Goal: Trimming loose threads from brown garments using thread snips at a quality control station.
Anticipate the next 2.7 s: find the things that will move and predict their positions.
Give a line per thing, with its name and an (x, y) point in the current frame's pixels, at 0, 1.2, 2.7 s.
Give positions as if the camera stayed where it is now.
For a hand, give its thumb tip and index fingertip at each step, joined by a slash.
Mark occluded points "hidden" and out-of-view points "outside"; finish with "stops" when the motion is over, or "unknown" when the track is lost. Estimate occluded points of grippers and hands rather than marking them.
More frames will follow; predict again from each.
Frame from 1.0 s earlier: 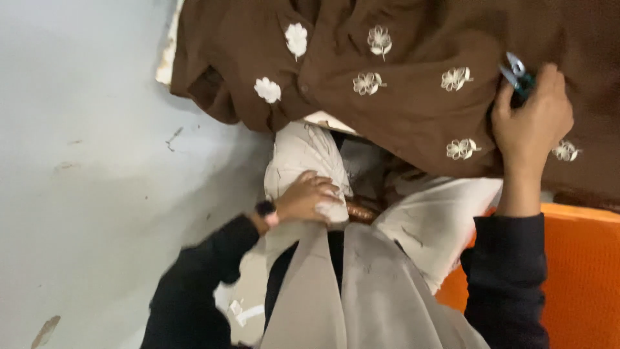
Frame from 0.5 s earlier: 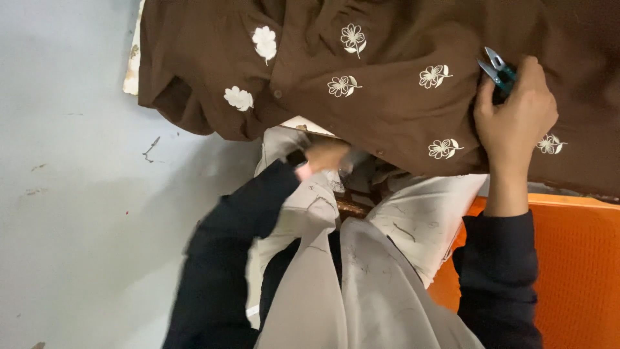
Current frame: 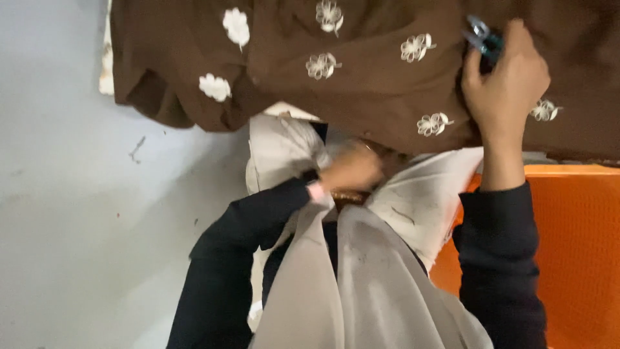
teal thread snips: (485, 41) (473, 52) (376, 116)
brown garment with white embroidered flowers: (382, 31) (377, 22) (379, 2)
left hand: (380, 179)/(368, 185) (323, 130)/(333, 150) (319, 111)/(322, 107)
right hand: (480, 45)/(504, 48) (469, 63)/(494, 38) (374, 121)/(383, 110)

